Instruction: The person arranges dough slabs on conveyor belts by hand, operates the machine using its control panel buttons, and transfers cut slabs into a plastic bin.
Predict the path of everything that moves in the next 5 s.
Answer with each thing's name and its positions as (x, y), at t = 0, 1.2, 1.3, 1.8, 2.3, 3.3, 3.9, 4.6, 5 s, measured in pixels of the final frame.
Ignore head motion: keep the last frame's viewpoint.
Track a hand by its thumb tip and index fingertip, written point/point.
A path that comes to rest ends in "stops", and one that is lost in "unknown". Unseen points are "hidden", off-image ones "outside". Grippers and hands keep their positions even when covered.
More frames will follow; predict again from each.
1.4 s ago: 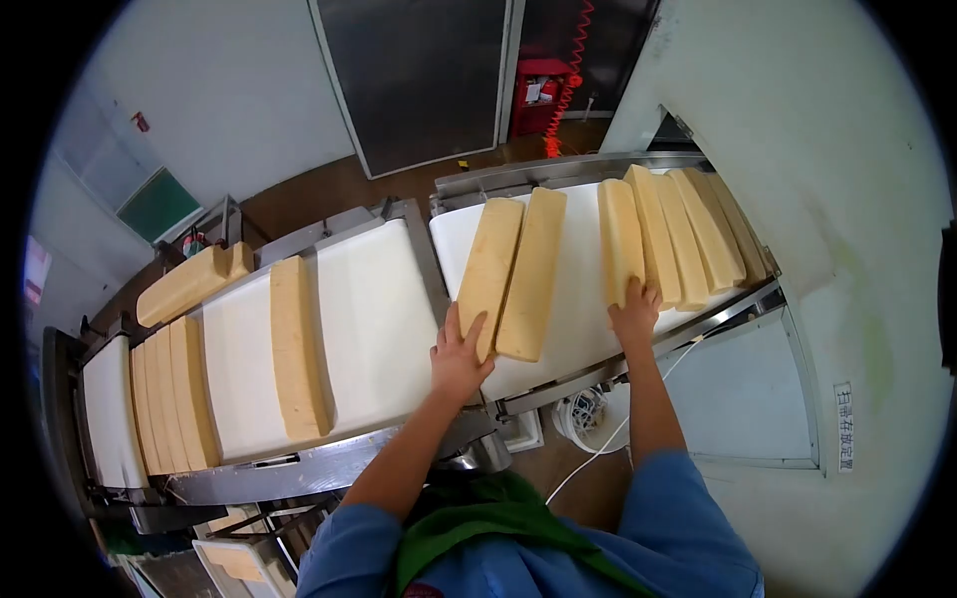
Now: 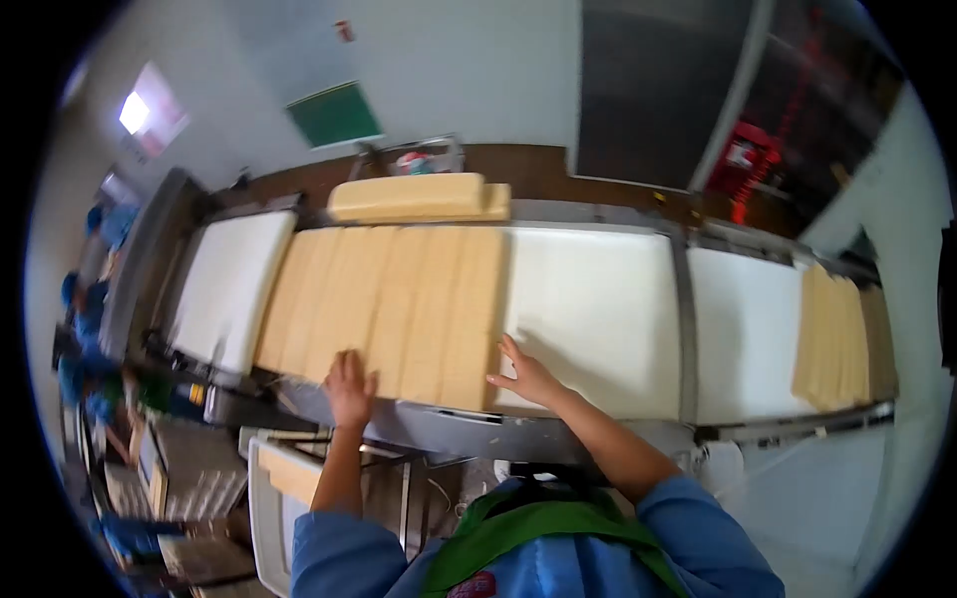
long yellow dough slab: (474, 317) (380, 303) stops
long yellow dough slab: (809, 335) (809, 335) (809, 335) (787, 328) (759, 314) (261, 355) stops
long yellow dough slab: (825, 339) (808, 338) (295, 353) stops
long yellow dough slab: hidden (834, 335) (834, 333) (330, 351) stops
long yellow dough slab: hidden (853, 342) (853, 342) (840, 334) (810, 337) (530, 322) (464, 290) stops
left hand: (371, 376)/(350, 352) (658, 421)/(665, 391) (670, 419)/(678, 389) (712, 405)/(708, 368) (724, 387)/(711, 347) (412, 414)/(396, 381) (394, 524)/(375, 508) (337, 549)/(328, 544) (334, 554)/(329, 549)
right hand: (494, 381)/(512, 330) (817, 391)/(826, 383) (826, 388)/(843, 381) (832, 385)/(851, 374) (805, 345)/(813, 336) (525, 375)/(537, 336) (463, 377)/(463, 374) (478, 362)/(498, 330) (411, 414)/(429, 378)

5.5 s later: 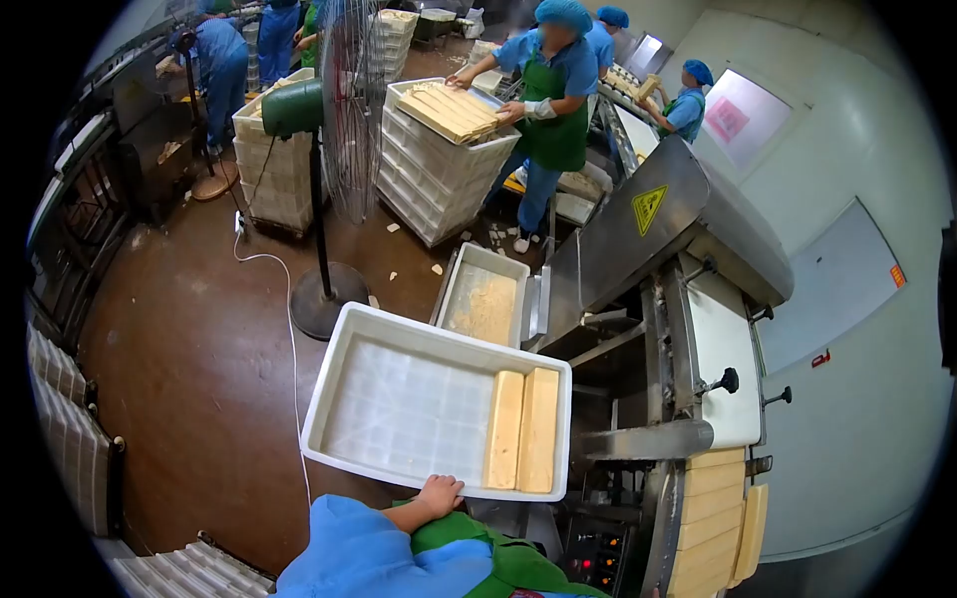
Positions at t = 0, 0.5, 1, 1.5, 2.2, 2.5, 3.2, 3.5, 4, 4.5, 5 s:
left hand: (462, 499)/(460, 487) (465, 488)/(455, 486) (463, 490)/(460, 486) (444, 478)/(439, 477) (441, 478)/(434, 481) (442, 477)/(434, 480) (548, 531)/(557, 528) (624, 576)/(629, 575) outside outside outside
right hand: (650, 579)/(671, 577) (612, 556)/(612, 558) (587, 558)/(581, 558) (598, 559)/(591, 558) (613, 558)/(606, 557) (616, 553)/(608, 553) outside/(631, 592) outside outside outside outside

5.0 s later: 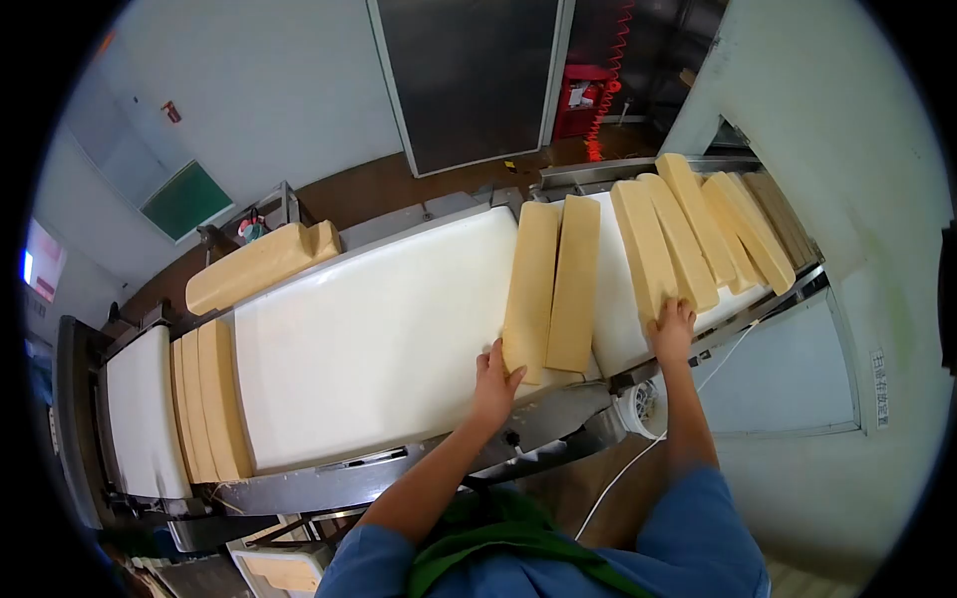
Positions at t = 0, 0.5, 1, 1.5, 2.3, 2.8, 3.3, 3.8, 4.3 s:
long yellow dough slab: (529, 292) (527, 283) (498, 300) (279, 383) (187, 414) (187, 414) (187, 414) (187, 414) hidden
long yellow dough slab: (574, 283) (574, 283) (574, 283) (335, 366) (200, 412) stops
long yellow dough slab: (644, 251) (627, 258) (627, 258) (355, 357) (220, 407) stops
long yellow dough slab: (680, 244) (660, 245) (601, 246) (362, 352) (249, 399) stops
long yellow dough slab: (697, 218) (697, 218) (697, 218) (697, 218) (697, 218) (639, 244) (564, 307) (564, 307) (506, 293)
long yellow dough slab: (728, 242) (728, 242) (728, 242) (728, 242) (728, 242) (728, 242) (656, 245) (570, 257) (570, 257)
long yellow dough slab: (751, 232) (751, 232) (751, 232) (751, 232) (751, 232) (751, 232) (751, 232) (672, 262) (607, 241)
left hand: (520, 370)/(497, 338) (522, 360)/(499, 327) (510, 381)/(479, 345) (297, 454)/(275, 425) (261, 484)/(241, 463) (315, 482)/(293, 464) (424, 444)/(414, 420) (536, 391)/(517, 359) (592, 361)/(592, 326)
right hand: (657, 320)/(672, 300) (684, 296)/(692, 278) (608, 283)/(623, 245) (403, 380)/(411, 341) (450, 335)/(468, 300) (640, 307)/(658, 289) (671, 304)/(691, 281) (688, 288)/(700, 258) (613, 283)/(625, 246)

